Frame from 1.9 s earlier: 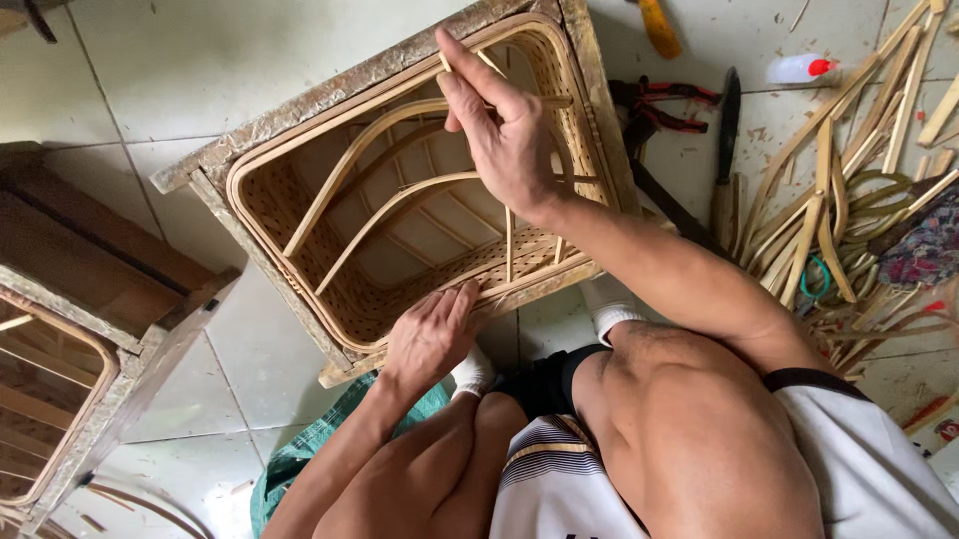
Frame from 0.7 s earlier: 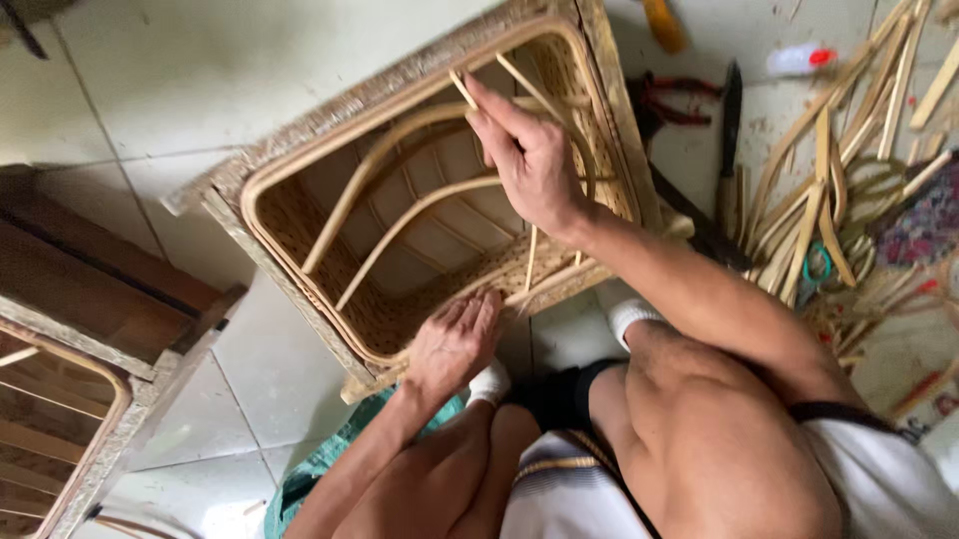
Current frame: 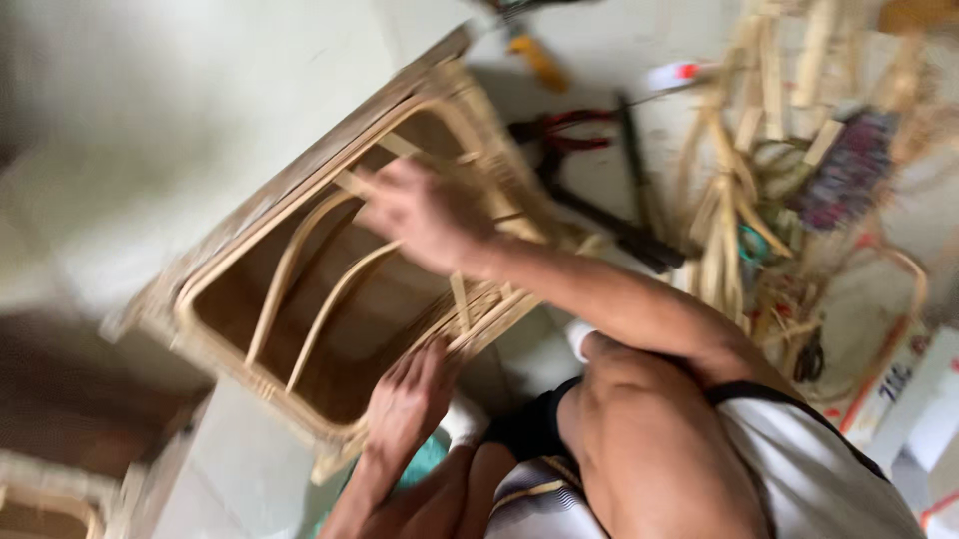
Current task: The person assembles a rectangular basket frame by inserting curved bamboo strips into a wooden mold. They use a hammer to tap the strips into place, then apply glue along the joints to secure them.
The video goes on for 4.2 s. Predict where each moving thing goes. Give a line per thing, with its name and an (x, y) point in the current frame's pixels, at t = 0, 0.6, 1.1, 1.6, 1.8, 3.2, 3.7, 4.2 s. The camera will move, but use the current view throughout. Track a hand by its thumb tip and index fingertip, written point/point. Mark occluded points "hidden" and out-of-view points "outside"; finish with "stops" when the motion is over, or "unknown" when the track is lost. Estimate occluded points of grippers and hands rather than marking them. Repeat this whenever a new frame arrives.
wooden mold with woven basket: (367, 262) (353, 267) (382, 236) (387, 233) (391, 228) (382, 253) (375, 257) (382, 224)
thin curved bamboo strip: (432, 232) (427, 190) stops
curved bamboo strip: hidden outside (482, 185) (408, 225) (412, 225) (404, 254) (401, 225) (401, 225)
left hand: (451, 371)/(440, 340) (440, 358)/(422, 320) (462, 349)/(450, 311) (457, 357)/(441, 332) (457, 356)/(441, 331) (286, 235)/(284, 199) (399, 404)/(384, 373) (417, 382)/(403, 356)
right hand: (367, 212)/(350, 167) outside (463, 94)/(449, 82) (352, 197)/(327, 164) (355, 200)/(331, 168) (352, 233)/(330, 191) unknown

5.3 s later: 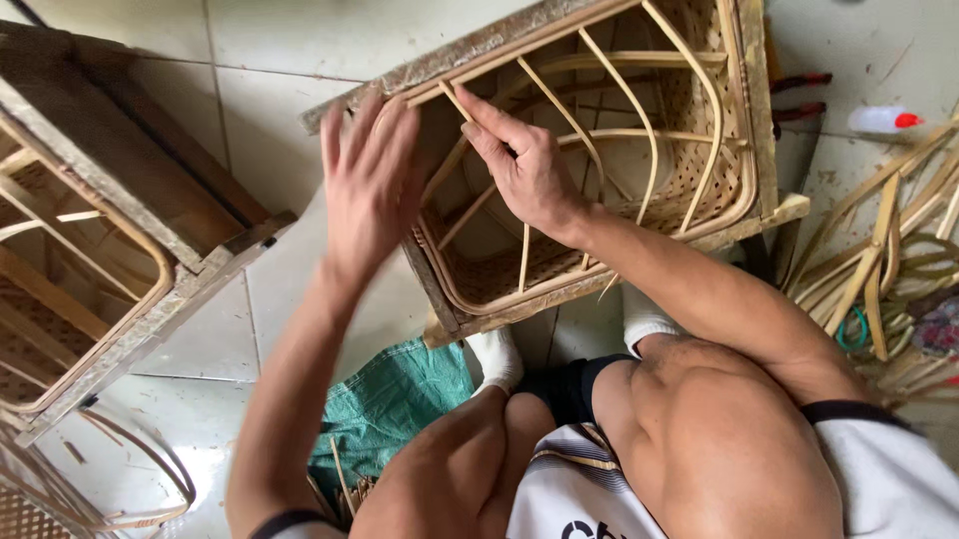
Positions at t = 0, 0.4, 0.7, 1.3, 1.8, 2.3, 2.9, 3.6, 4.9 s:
wooden mold with woven basket: (569, 150) (587, 154) (570, 174) (591, 151) (601, 161) (602, 159) (580, 168) (564, 176) (550, 146)
wide curved bamboo strip: (517, 180) (506, 204) (486, 217) (520, 194) stops
knife with wooden handle: (807, 213) (807, 213) (807, 213) (807, 213) (863, 265) (919, 219) stops
dark hammer: (757, 255) (757, 255) (757, 255) (757, 255) (757, 255) (771, 220) (704, 322) (719, 308) (466, 183)
left hand: (416, 170)/(412, 120) (398, 127)/(436, 94) (393, 132)/(430, 110) (492, 325)/(496, 289) (510, 326)/(539, 303) (511, 318)/(545, 298) (505, 315)/(541, 290) (514, 322)/(501, 287) (361, 258)/(381, 240)
right hand: (470, 132)/(460, 87) (456, 145)/(443, 117) (438, 163)/(421, 132) (808, 192)/(840, 188) (878, 251)/(882, 258) (743, 200)/(751, 183) (691, 320)/(678, 283) (698, 309)/(688, 264) (453, 194)/(431, 142)

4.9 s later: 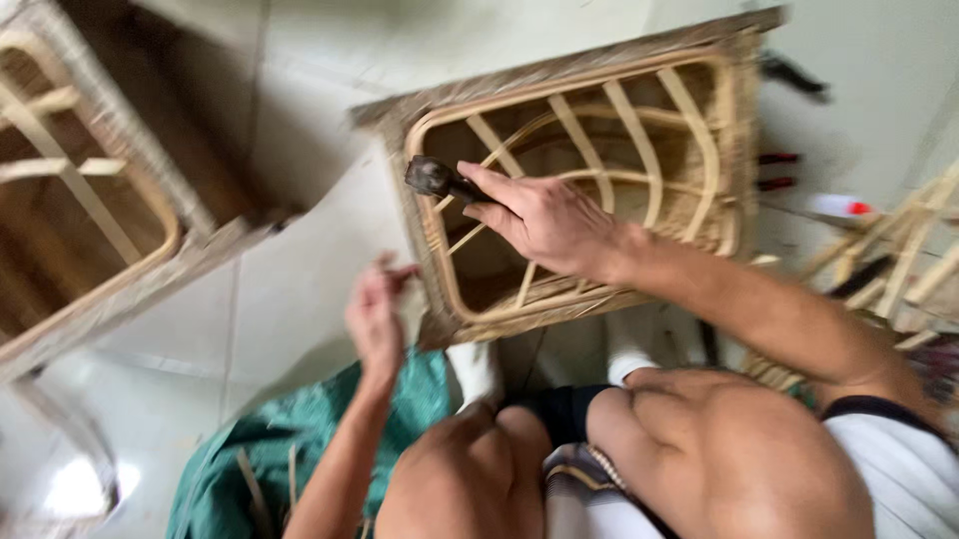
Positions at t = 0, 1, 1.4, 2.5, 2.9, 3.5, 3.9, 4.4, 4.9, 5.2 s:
wooden mold with woven basket: (577, 183) (567, 200) (575, 198) (544, 188) (553, 185) (539, 139) (526, 100) (550, 98) (529, 94) (528, 98)
dark hammer: (502, 202) (754, 88) (739, 88) (776, 328) (723, 350) (772, 162) (773, 65) (750, 300) (759, 222) (774, 152)
left hand: (372, 265)/(391, 251) (482, 58)/(454, 117) (477, 53)/(457, 90) (491, 345)/(526, 325) (500, 337)/(525, 318) (420, 271)/(414, 238) (471, 246)/(419, 207) (439, 168)/(402, 106) (462, 268)/(443, 229) (465, 266)/(444, 229)
right hand: (484, 212)/(470, 163) (733, 93)/(717, 74) (720, 95)/(706, 93) (756, 329)/(760, 302) (707, 356)/(711, 311) (746, 170)/(758, 149) (748, 52)/(751, 53) (729, 258)/(724, 251) (722, 197)/(723, 195) (735, 112)/(725, 121)

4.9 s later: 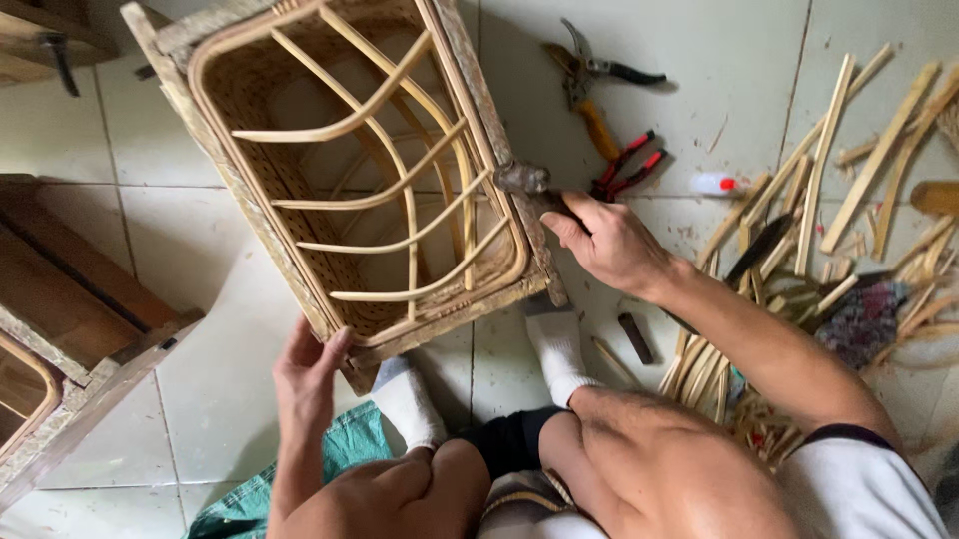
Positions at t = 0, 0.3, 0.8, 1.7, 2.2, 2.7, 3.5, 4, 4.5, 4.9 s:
wooden mold with woven basket: (360, 157) (362, 160) (377, 161) (382, 156) (380, 149) (377, 148) (402, 167) (396, 181) (376, 176) (382, 181)
dark hammer: (592, 232) (575, 170) (504, 41) (353, 14) (234, 67) (292, 180) (374, 344) (456, 354) (521, 337) (529, 320)
left hand: (342, 334)/(321, 298) (344, 332)/(321, 299) (345, 329)/(323, 300) (345, 320)/(323, 291) (345, 315)/(321, 287) (344, 315)/(322, 286) (397, 351)/(347, 307) (383, 353)/(319, 307) (388, 355)/(389, 326) (379, 355)/(398, 324)
right hand: (552, 216)/(559, 211) (530, 140)/(532, 146) outside/(460, 5) outside/(318, 12) (180, 67)/(181, 56) unknown

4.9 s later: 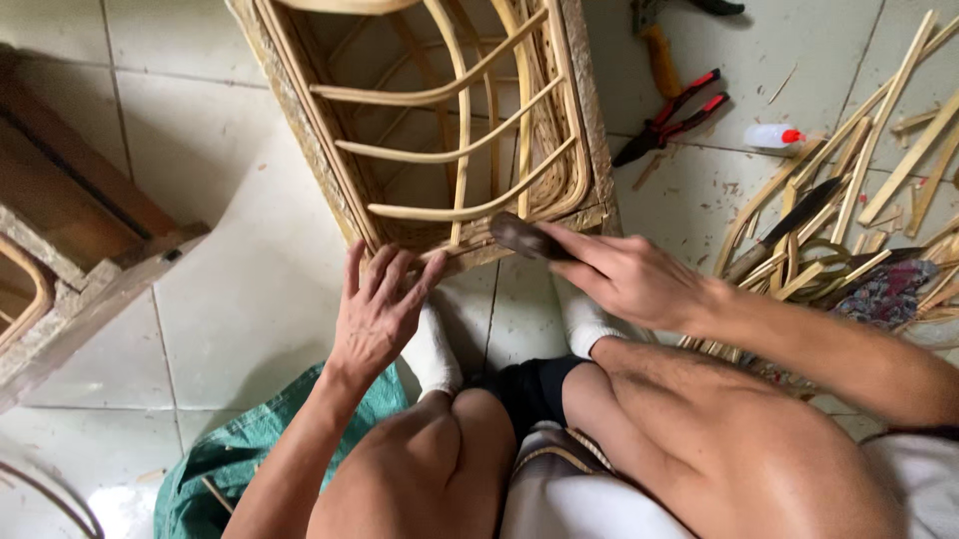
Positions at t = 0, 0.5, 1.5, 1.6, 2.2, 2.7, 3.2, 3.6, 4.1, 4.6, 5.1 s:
wooden mold with woven basket: (435, 87) (406, 76) (409, 105) (410, 104) (400, 105) (402, 107) (449, 30) (424, 83) (404, 136) (427, 139) (404, 133)
dark hammer: (584, 258) (733, 263) (671, 250) stops
red-handled pliers: (667, 123) (667, 123) (667, 123) (667, 123) (667, 123) (667, 123) (667, 123) (670, 127) (682, 97) (585, 72) (567, 41)
left hand: (411, 286)/(440, 251) (423, 287)/(445, 249) (445, 304)/(447, 265) (444, 309)/(443, 271) (373, 288)/(354, 256) (361, 279)/(350, 258) outside (225, 67)/(209, 95) (321, 267)/(289, 299) (218, 34)/(222, 36) outside/(392, 14)
right hand: (564, 274)/(539, 221) (704, 238)/(700, 233) (667, 169)/(667, 145) (635, 184)/(632, 162) (580, 221)/(596, 184) (589, 284)/(608, 240) (671, 175)/(699, 106) (714, 128)/(699, 88) (682, 128)/(689, 145) (608, 114)/(569, 107) (566, 61)/(533, 70)

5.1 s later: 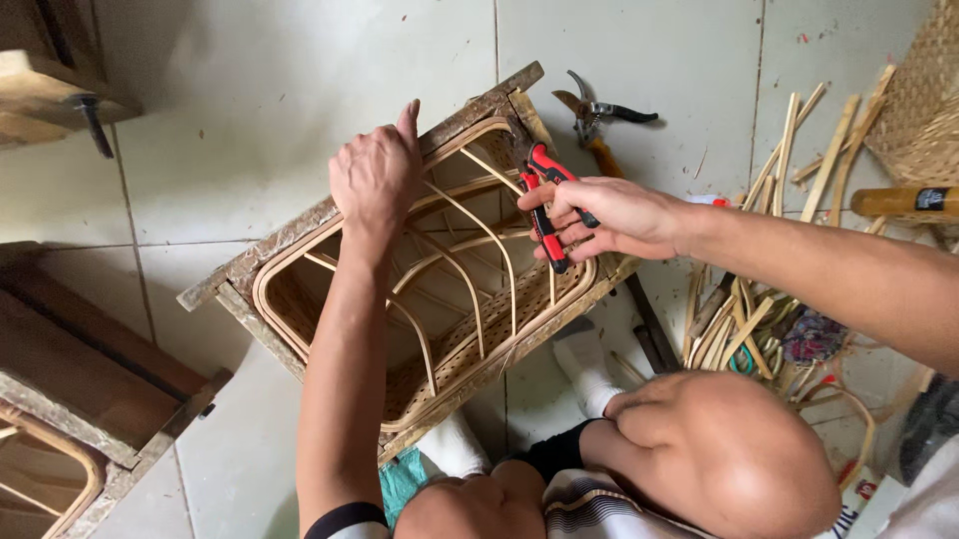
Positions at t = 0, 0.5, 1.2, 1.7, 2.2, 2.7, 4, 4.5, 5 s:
wooden mold with woven basket: (427, 269) (419, 273) (415, 272) (416, 273) (429, 265) (437, 265) (425, 256) (425, 247) (420, 247)
red-handled pliers: (542, 183) (553, 179) (544, 174) (585, 129) (570, 158) (596, 209) (619, 199) (580, 193) hidden
left hand: (407, 108)/(395, 175) (405, 105)/(399, 172) (406, 105)/(401, 172) (409, 107)/(401, 173) (402, 111)/(393, 177) (394, 113)/(384, 178) (367, 383)/(299, 383) (342, 359)/(264, 349) (342, 362)/(259, 350)
right hand: (552, 208)/(523, 209) (568, 202)/(541, 206) (556, 211)/(566, 222) (594, 188)/(602, 207) (594, 200)/(610, 203) (629, 244)/(641, 247) (627, 227)/(638, 211) (329, 307)/(315, 295) (313, 302)/(317, 288)

